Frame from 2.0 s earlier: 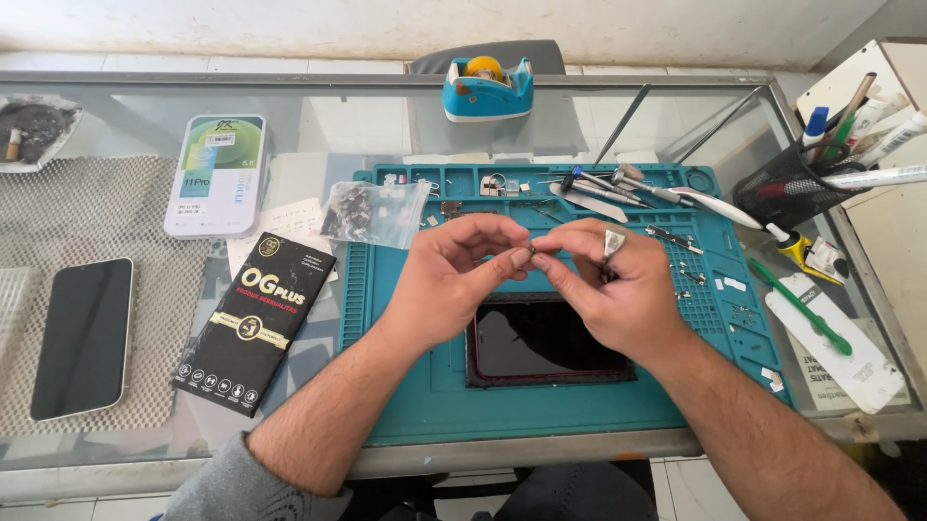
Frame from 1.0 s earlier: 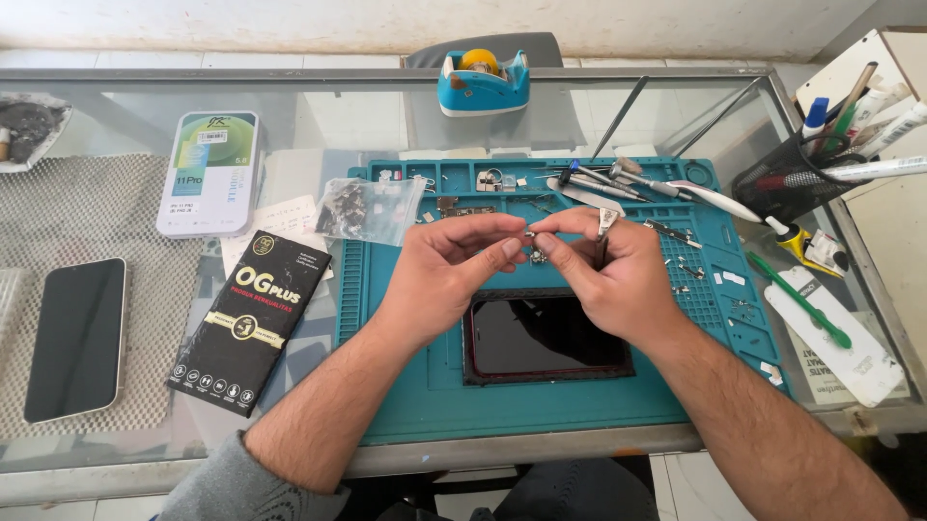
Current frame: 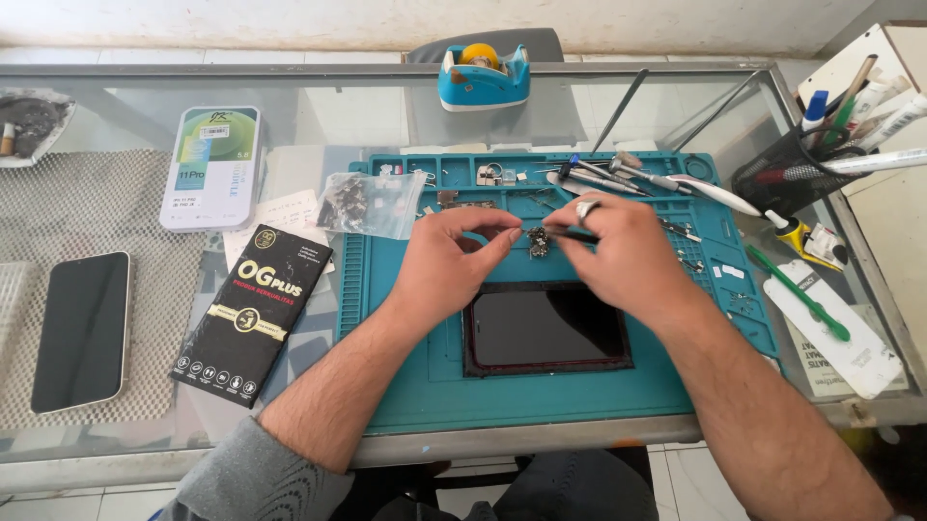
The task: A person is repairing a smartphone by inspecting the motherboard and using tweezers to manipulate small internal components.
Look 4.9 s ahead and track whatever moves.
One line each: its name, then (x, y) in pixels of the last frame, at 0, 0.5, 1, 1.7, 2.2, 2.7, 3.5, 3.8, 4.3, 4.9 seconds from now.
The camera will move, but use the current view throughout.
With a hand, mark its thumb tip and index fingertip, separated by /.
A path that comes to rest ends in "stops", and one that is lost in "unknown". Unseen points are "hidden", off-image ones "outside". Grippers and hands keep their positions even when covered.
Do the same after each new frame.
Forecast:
cluster of small metal screws and parts: (537, 242) (537, 245) (523, 240) (518, 225) (519, 225) (527, 234) (526, 237) (523, 232) (514, 218) (507, 213)
black tweezers: (574, 234) (565, 237) (572, 224) (581, 218) (596, 238) (610, 243) (615, 244) (612, 234) (568, 213) (562, 216)
left hand: (518, 232)/(518, 218) (513, 244)/(519, 231) (517, 241)/(521, 226) (504, 236)/(508, 206) (516, 233)/(521, 194) (520, 239)/(525, 203) (522, 243)/(527, 212) (513, 242)/(519, 205) (504, 230)/(507, 193) (495, 220)/(502, 188)
right hand: (557, 231)/(549, 226) (546, 242)/(545, 227) (531, 235)/(524, 226) (532, 221)/(524, 209) (538, 223)/(531, 220) (546, 235)/(542, 227) (556, 224)/(547, 221) (566, 221)/(560, 215) (558, 212)/(552, 197) (555, 211)/(550, 206)

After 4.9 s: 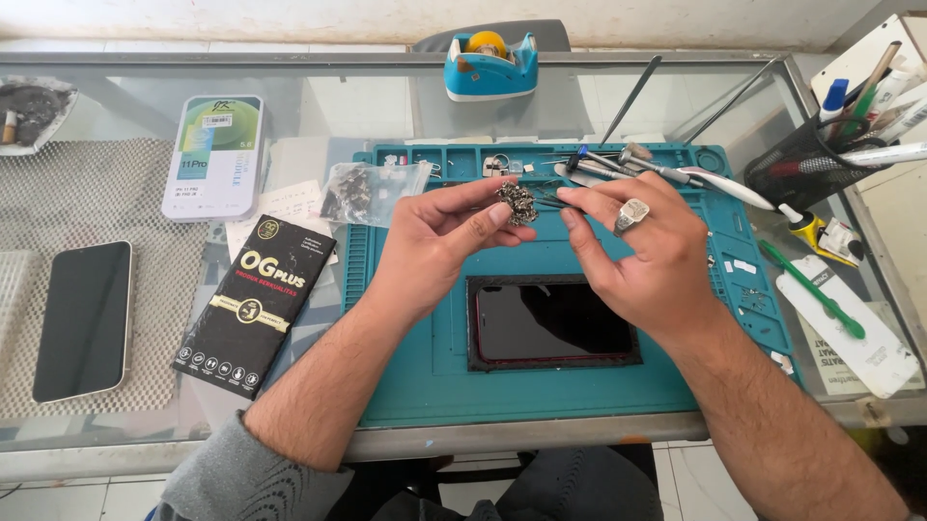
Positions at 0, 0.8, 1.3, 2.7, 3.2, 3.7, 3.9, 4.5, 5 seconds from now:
cluster of small metal screws and parts: (517, 203) (518, 208) (518, 210) (522, 216) (524, 214) (528, 216) stops
left hand: (504, 210)/(511, 179) (502, 215)/(513, 185) (505, 216)/(516, 186) (510, 222)/(520, 189) (514, 227)/(519, 190) (520, 232)/(519, 194) (520, 232)/(522, 194) (518, 230)/(523, 198) (519, 233)/(524, 202)

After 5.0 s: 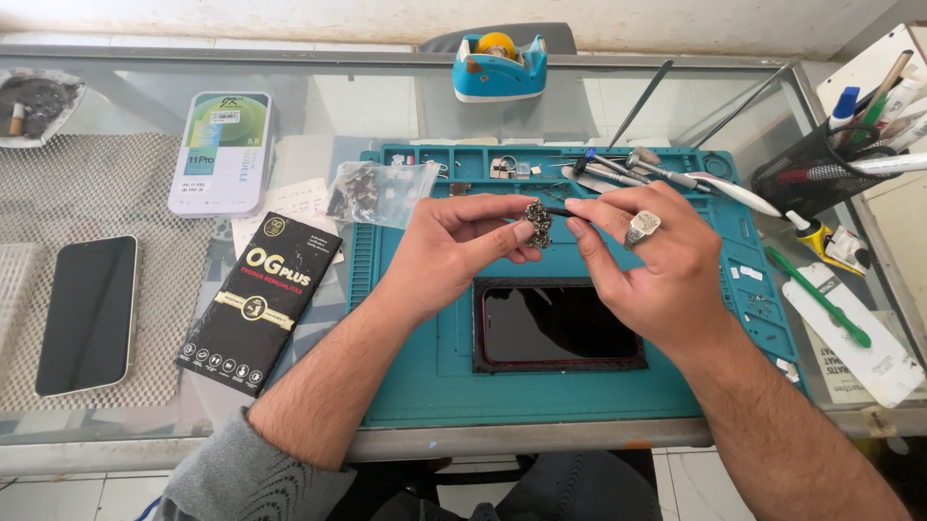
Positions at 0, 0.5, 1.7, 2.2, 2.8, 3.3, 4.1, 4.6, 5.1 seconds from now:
black tweezers: (584, 217) (583, 219) (582, 222) (604, 229) (595, 228) (595, 232) (591, 222) stops

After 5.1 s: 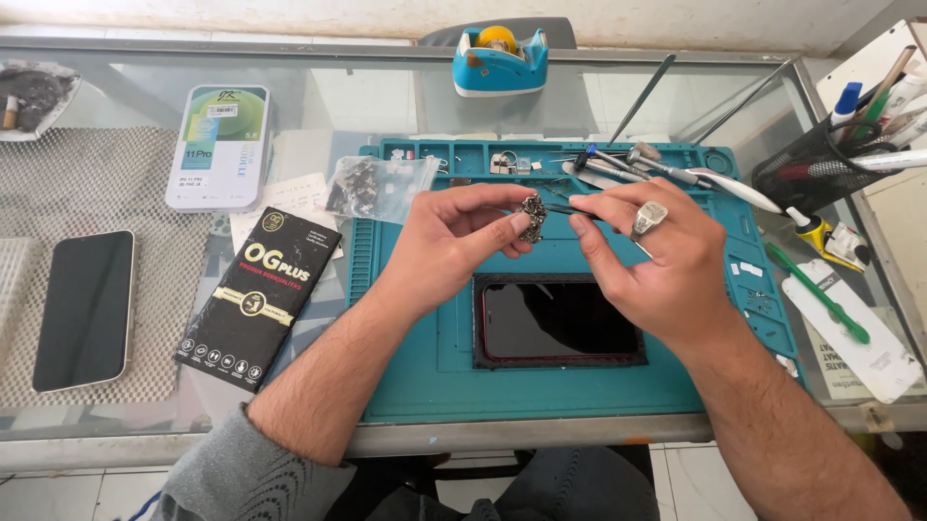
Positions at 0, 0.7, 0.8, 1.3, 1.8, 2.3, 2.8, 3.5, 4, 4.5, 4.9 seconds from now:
black tweezers: (588, 216) (581, 213) (581, 213) (590, 215) (762, 209) (826, 336) (829, 327) (603, 211) (585, 230) stops
right hand: (575, 209)/(575, 207) (576, 207)/(572, 210) (575, 207)/(571, 209) (574, 208)/(571, 211) (730, 197)/(730, 191) (804, 329)/(804, 320) (815, 332)/(824, 316) (590, 209)/(581, 196) (577, 231)/(573, 218) (581, 229)/(574, 228) (584, 226)/(577, 232)

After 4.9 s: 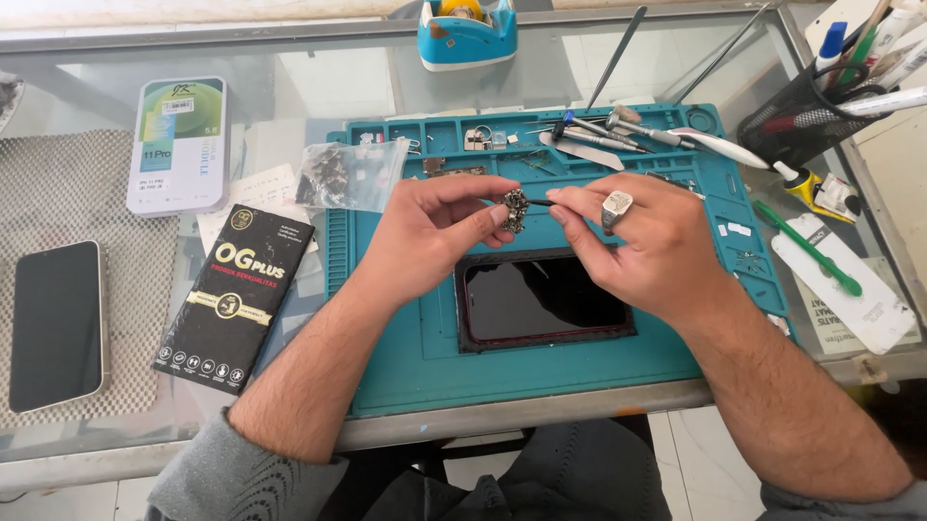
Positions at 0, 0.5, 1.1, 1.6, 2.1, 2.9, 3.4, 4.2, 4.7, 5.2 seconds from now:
cluster of small metal screws and parts: (516, 210) (513, 208) (500, 191) (491, 182) (487, 181) (483, 179) (487, 179) (489, 181) (519, 213) (540, 242)
black tweezers: (563, 207) (560, 199) (559, 212) (527, 246) hidden hidden (518, 357) (521, 354) (586, 265) (584, 260)
left hand: (503, 216)/(513, 188) (500, 209)/(510, 184) (493, 193)/(502, 174) (492, 192)/(492, 167) (486, 190)/(487, 167) (481, 186)/(484, 162) (487, 189)/(491, 164) (487, 191)/(492, 165) (518, 224)/(525, 199) (533, 255)/(546, 226)
right hand: (562, 201)/(555, 208) (561, 195)/(554, 197) (553, 215)/(553, 205) (515, 282)/(521, 242) (502, 333)/(475, 276) (485, 362)/(469, 340) (508, 361)/(495, 355) (512, 359)/(492, 352) (603, 275)/(585, 259) (600, 273)/(581, 256)

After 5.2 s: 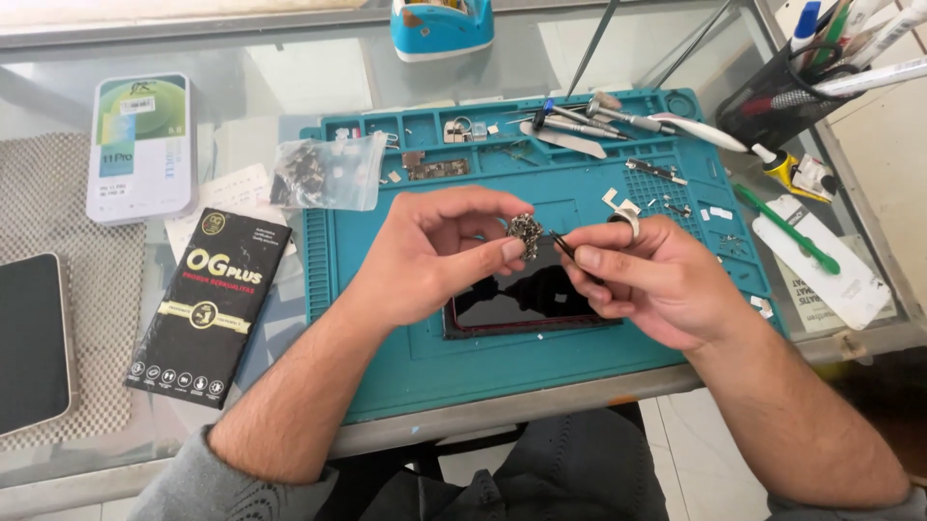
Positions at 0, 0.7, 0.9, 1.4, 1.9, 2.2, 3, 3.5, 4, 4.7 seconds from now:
black tweezers: (569, 250) (567, 250) (578, 249) (590, 246) (573, 236) (572, 235) (568, 241) (568, 241) (570, 246) (573, 249)
right hand: (586, 263)/(566, 247) (583, 263)/(564, 249) (594, 262)/(575, 246) (597, 256)/(584, 243) (580, 239)/(573, 232) (579, 240)/(577, 228) (576, 242)/(570, 237) (580, 240)/(567, 238) (584, 258)/(568, 239) (592, 264)/(575, 245)

